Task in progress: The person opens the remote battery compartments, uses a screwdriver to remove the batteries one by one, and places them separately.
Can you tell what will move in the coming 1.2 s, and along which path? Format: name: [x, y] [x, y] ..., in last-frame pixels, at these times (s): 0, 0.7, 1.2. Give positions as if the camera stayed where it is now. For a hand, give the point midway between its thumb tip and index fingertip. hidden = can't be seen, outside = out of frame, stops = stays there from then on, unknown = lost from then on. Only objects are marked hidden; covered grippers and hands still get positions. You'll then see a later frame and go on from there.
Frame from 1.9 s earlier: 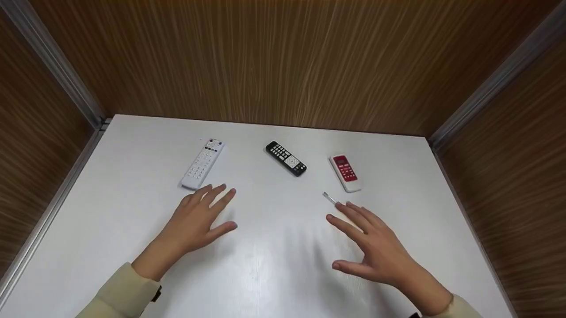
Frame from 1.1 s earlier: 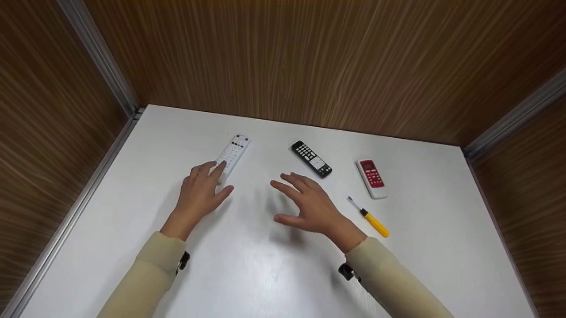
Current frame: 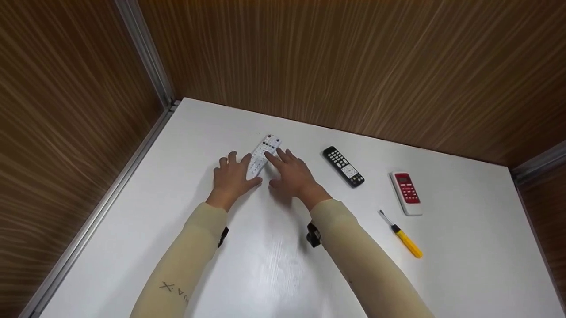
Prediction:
white remote control: [262, 156] [263, 156] [278, 168]
left hand: [260, 164] [260, 169] [278, 179]
right hand: [272, 166] [268, 170] [280, 177]

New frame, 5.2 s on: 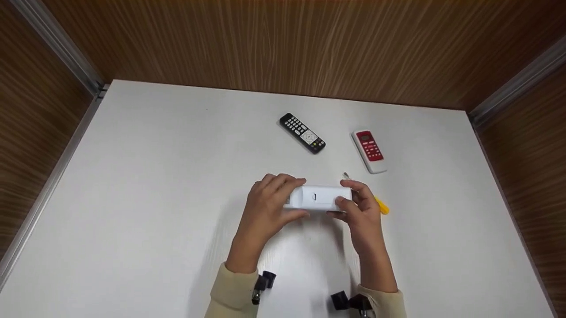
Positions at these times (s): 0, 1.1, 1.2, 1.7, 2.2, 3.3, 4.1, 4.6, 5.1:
white battery cover: [329, 198] [331, 199] [331, 199] [327, 197] [321, 193] [351, 181] [422, 205] [429, 219] [425, 216]
left hand: [311, 198] [320, 198] [320, 198] [323, 198] [319, 196] [316, 196] [317, 197] [315, 199] [310, 203]
right hand: [344, 189] [336, 194] [336, 193] [335, 193] [327, 190] [355, 182] [429, 204] [438, 220] [437, 218]

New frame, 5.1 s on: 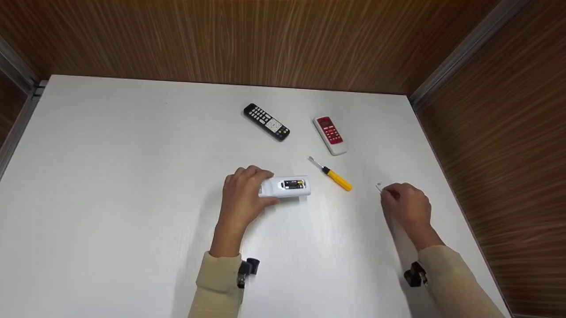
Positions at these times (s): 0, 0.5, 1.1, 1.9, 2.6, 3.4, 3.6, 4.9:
yellow-handled screwdriver: [331, 174] [331, 174] [331, 174] [329, 173] [320, 182] [307, 187] [300, 186] [305, 200]
right hand: [391, 189] [384, 185] [361, 178] [337, 177] [325, 177] [308, 182] [301, 182] [302, 194]

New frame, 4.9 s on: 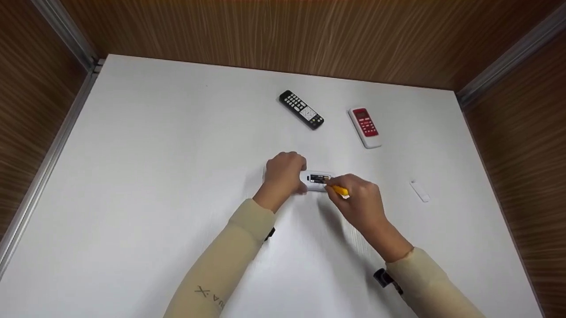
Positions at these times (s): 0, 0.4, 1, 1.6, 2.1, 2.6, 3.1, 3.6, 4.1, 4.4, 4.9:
yellow-handled screwdriver: [336, 187] [338, 185] [343, 186] [344, 182] [343, 184] [340, 173] [331, 174] [339, 189] [342, 191] [341, 190] [342, 186]
black AAA battery: [320, 177] [320, 177] [321, 177] [321, 176] [322, 175] [322, 175] [317, 176] [322, 174] [321, 176] [319, 173] [305, 140]
right hand: [332, 183] [335, 183] [341, 181] [342, 180] [342, 181] [338, 173] [332, 173] [339, 186] [341, 188] [340, 187] [342, 183]

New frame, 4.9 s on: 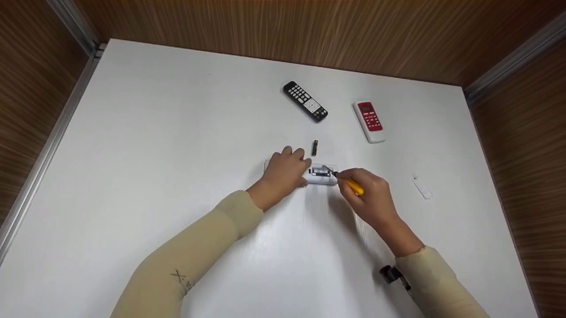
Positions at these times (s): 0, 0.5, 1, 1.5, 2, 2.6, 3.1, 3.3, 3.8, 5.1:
yellow-handled screwdriver: [344, 180] [347, 180] [342, 167] [333, 158] [338, 161] [342, 169] [345, 176] [342, 177] [348, 174] [339, 168]
black AAA battery: [321, 174] [322, 174] [322, 174] [321, 173] [319, 172] [325, 171] [327, 170] [327, 168] [326, 167] [310, 148]
right hand: [344, 177] [353, 177] [344, 164] [334, 158] [339, 162] [343, 168] [345, 173] [343, 175] [349, 172] [340, 164]

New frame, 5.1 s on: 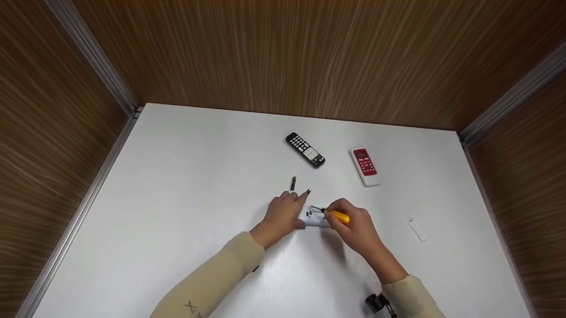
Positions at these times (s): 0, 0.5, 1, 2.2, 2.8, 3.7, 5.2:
white remote control: [303, 216] [304, 216] [302, 217] [265, 193] [248, 171] [240, 171] [240, 172]
yellow-handled screwdriver: [331, 214] [343, 216] [353, 218] [369, 223] [373, 224] [376, 227] [399, 208]
left hand: [310, 209] [311, 214] [310, 217] [281, 192] [262, 172] [252, 176] [252, 182]
right hand: [331, 210] [343, 214] [353, 215] [370, 221] [373, 221] [376, 225] [400, 205]

